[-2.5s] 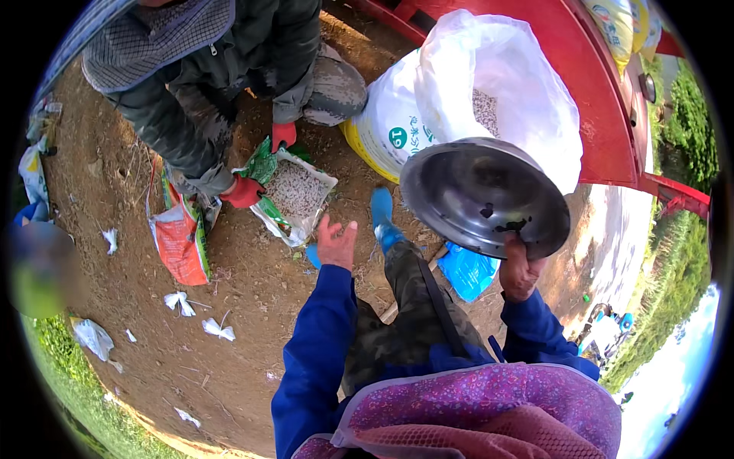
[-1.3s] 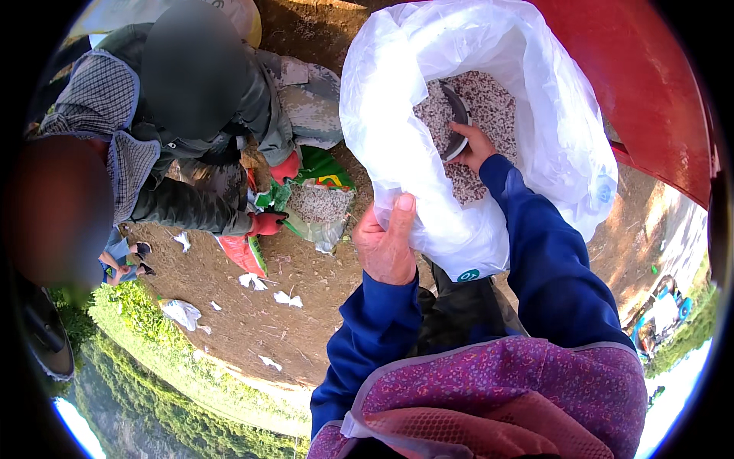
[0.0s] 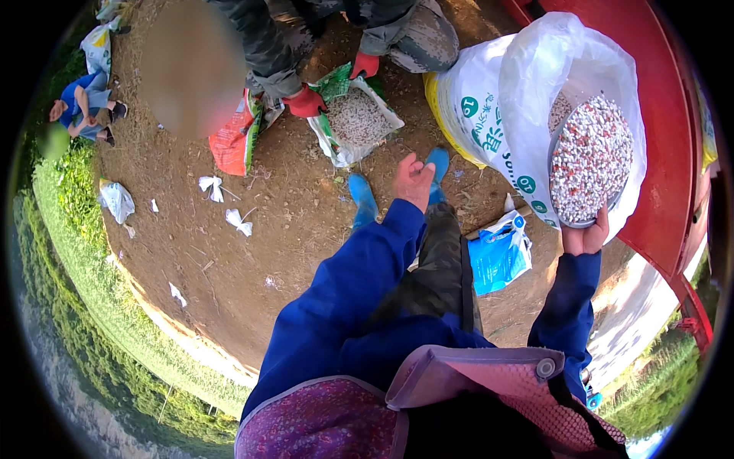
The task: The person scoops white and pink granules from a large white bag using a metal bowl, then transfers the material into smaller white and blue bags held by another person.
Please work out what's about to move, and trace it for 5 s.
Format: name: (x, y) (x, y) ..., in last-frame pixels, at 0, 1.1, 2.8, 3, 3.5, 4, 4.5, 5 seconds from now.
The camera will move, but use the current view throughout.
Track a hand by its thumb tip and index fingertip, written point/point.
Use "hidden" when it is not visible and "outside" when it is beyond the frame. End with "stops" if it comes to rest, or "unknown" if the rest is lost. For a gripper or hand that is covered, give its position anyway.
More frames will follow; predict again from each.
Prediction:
metal bowl: (589, 161) (345, 108) (530, 102) (509, 97) (506, 95) (531, 103) (583, 148) (447, 152)
left hand: (429, 168)/(409, 155) (343, 156)/(347, 154) (537, 107)/(522, 98) (537, 112)/(520, 97) (523, 112)/(510, 94) (516, 113)/(502, 96) (438, 152)/(416, 133) (338, 150)/(321, 144)
right hand: (600, 199)/(587, 177) (356, 113)/(364, 88) (530, 111)/(549, 94) (514, 102)/(523, 97) (523, 101)/(510, 96) (555, 127)/(542, 117) (592, 176)/(580, 158) (469, 176)/(453, 155)

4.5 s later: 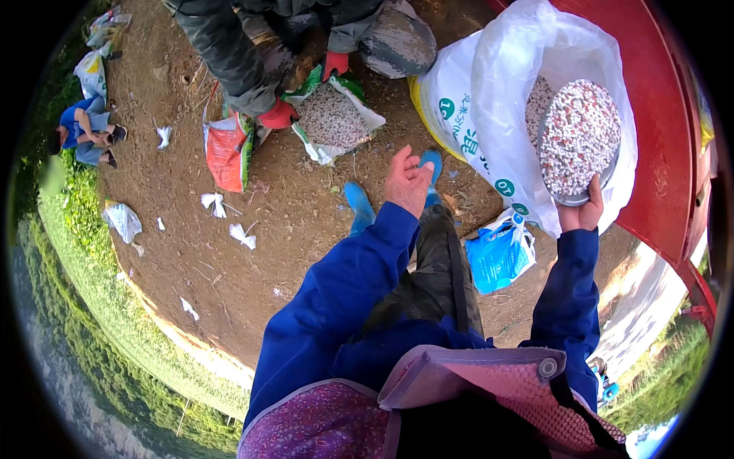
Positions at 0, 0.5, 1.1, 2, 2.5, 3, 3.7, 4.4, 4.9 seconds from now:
metal bowl: (579, 142) (432, 167) (332, 114) (342, 115) (597, 160) (517, 98) (490, 100) (531, 110) (575, 138)
left hand: (425, 167)/(402, 149) (334, 172)/(318, 167) (332, 175)/(335, 183) (339, 178)/(324, 174) (474, 142)/(431, 104) (481, 100)/(473, 93) (490, 114)/(478, 108) (500, 118)/(477, 102) (445, 172)/(415, 149)
right hand: (592, 172)/(578, 154) (455, 190)/(439, 169) (337, 121)/(350, 102) (372, 137)/(362, 106) (613, 218)/(638, 180) (518, 121)/(529, 94) (500, 99)/(490, 96) (555, 136)/(538, 123) (588, 175)/(575, 156)

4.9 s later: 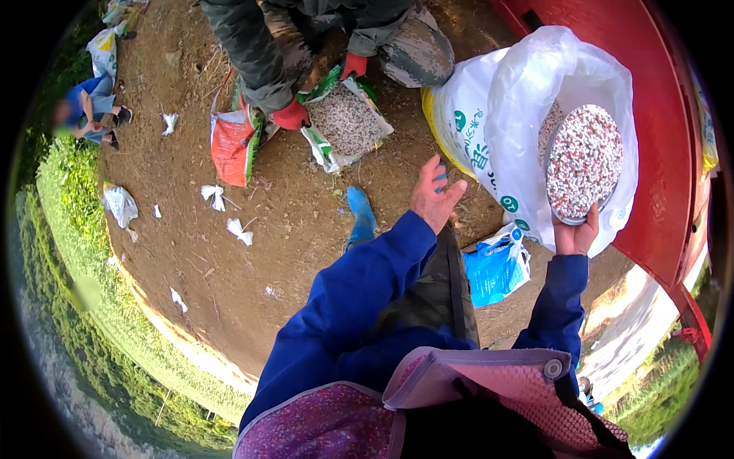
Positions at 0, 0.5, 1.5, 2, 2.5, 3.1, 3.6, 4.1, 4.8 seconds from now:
metal bowl: (584, 164) (460, 176) (342, 126) (337, 117) (339, 123) (333, 124) (330, 125) (405, 140) (602, 212)
left hand: (461, 183)/(432, 158) (348, 177)/(335, 174) (346, 163)/(349, 166) (347, 162)/(350, 166) (337, 161)/(339, 174) (346, 162)/(353, 168) (345, 163)/(345, 171) (355, 185)/(340, 179) (430, 173)/(419, 167)
right hand: (593, 200)/(582, 180) (484, 207)/(467, 185) (354, 131)/(365, 109) (353, 123)/(350, 98) (359, 132)/(335, 118) (358, 136)/(331, 121) (354, 139)/(330, 125) (429, 172)/(440, 143) (603, 266)/(637, 250)

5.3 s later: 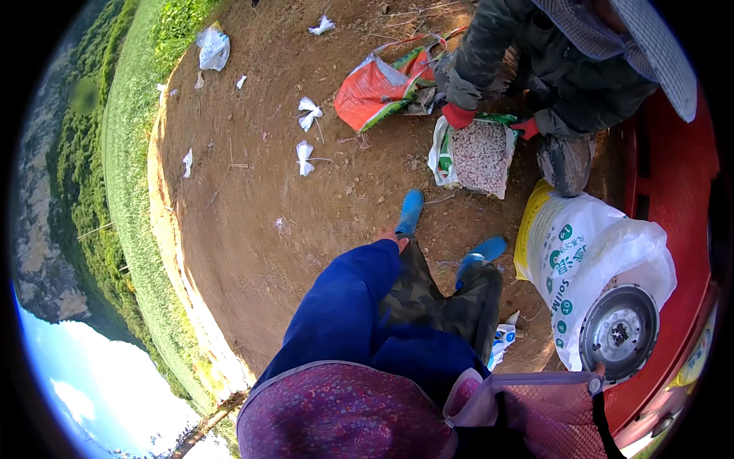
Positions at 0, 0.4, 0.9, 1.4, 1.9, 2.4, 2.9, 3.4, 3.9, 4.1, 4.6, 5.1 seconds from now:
metal bowl: (619, 334) (582, 331) (411, 402) (356, 383) (313, 347) (329, 352) (400, 404) (464, 399) (570, 408) (626, 374) (609, 276) (595, 267)
small blue and white bag: (501, 342) (501, 342) (501, 342) (501, 342) (501, 342) (457, 383) (429, 386) (369, 263) (421, 229) (453, 218) (498, 166) (498, 166)
left hand: (405, 237)/(389, 225) (377, 233)/(370, 231) (310, 228)/(306, 231) (377, 210)/(376, 206) (469, 333)/(486, 316) (438, 365)/(442, 365) (386, 381)/(393, 381) (360, 314)/(362, 306) (431, 188)/(424, 177) (483, 171)/(475, 159) (602, 294)/(589, 244) (602, 262)/(595, 244)
right hand: (599, 361)/(615, 364) (557, 362)/(577, 363) (395, 409)/(407, 422) (341, 386)/(348, 396) (307, 355)/(307, 360) (313, 370)/(315, 374) (372, 406)/(384, 410) (439, 415)/(461, 418) (543, 429)/(562, 434) (603, 397)/(627, 398) (605, 292)/(620, 278) (583, 280)/(602, 269)

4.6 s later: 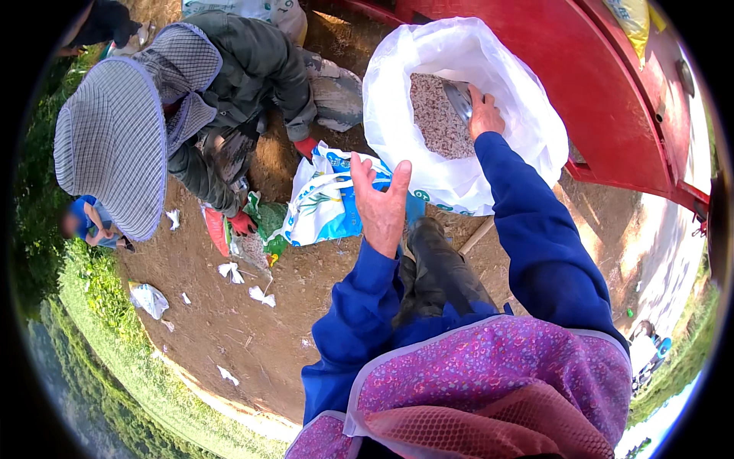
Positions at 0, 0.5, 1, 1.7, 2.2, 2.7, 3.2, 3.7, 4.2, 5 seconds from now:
metal bowl: (461, 102) (454, 109) (447, 130) (434, 123) (460, 118) (478, 121) (468, 139) (349, 185) (328, 188) (310, 192)
small blue and white bag: (331, 201) (331, 201) (331, 201) (331, 201) (331, 201) (331, 201) (331, 201) (311, 183) (314, 184) (318, 189)
left hand: (404, 167)/(353, 157) (404, 130)/(388, 127) (420, 128)/(416, 123) (415, 129)/(410, 127) (406, 147)/(390, 134) (361, 221)/(352, 213) (326, 235)/(319, 241) (307, 212)/(295, 222) (312, 214)/(309, 221) (313, 227)/(316, 233)
right hand: (477, 114)/(470, 89) (462, 129)/(460, 102) (447, 126)/(454, 113) (449, 120)/(436, 121) (485, 129)/(470, 125) (503, 142)/(489, 135) (491, 166)/(474, 151) (370, 197)/(358, 186) (341, 187)/(340, 184) (325, 198)/(307, 185)

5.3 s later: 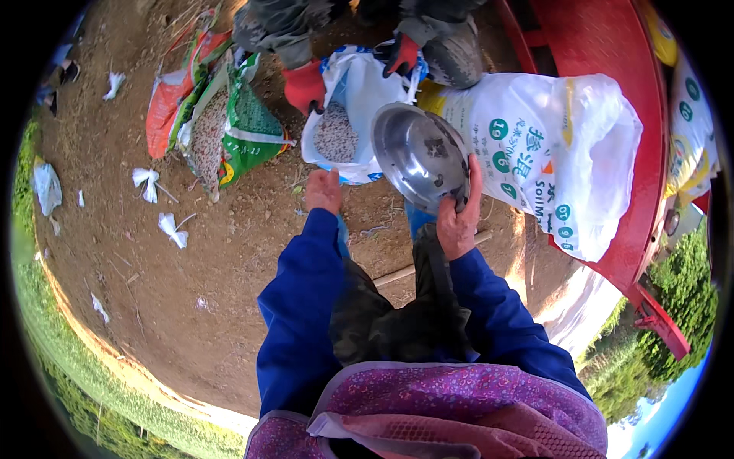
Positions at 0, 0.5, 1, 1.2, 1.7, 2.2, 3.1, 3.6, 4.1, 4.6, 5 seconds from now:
metal bowl: (422, 157) (603, 181) (549, 140) (532, 149) (524, 140) (552, 148) (597, 191) (438, 135) (353, 124) (439, 131) (647, 232)
small blue and white bag: (353, 112) (353, 112) (353, 112) (353, 112) (353, 112) (353, 112) (353, 112) (353, 112) (368, 121) (358, 115) (358, 115)
left hand: (347, 169)/(341, 175) (565, 194)/(531, 154) (577, 163)/(559, 149) (580, 166)/(564, 149) (583, 171)/(566, 151) (584, 169)/(571, 156) (452, 205)/(424, 186) (378, 169)/(360, 144) (373, 184)/(378, 177) (386, 194)/(376, 169) (564, 191)/(533, 143)
right hand: (467, 198)/(487, 160) (611, 208)/(624, 182) (537, 151)/(557, 137) (534, 151)/(544, 142) (534, 143)/(525, 138) (567, 168)/(553, 156) (610, 220)/(597, 201) (474, 154)/(452, 142) (378, 135)/(379, 103) (465, 171)/(484, 138) (640, 269)/(656, 255)

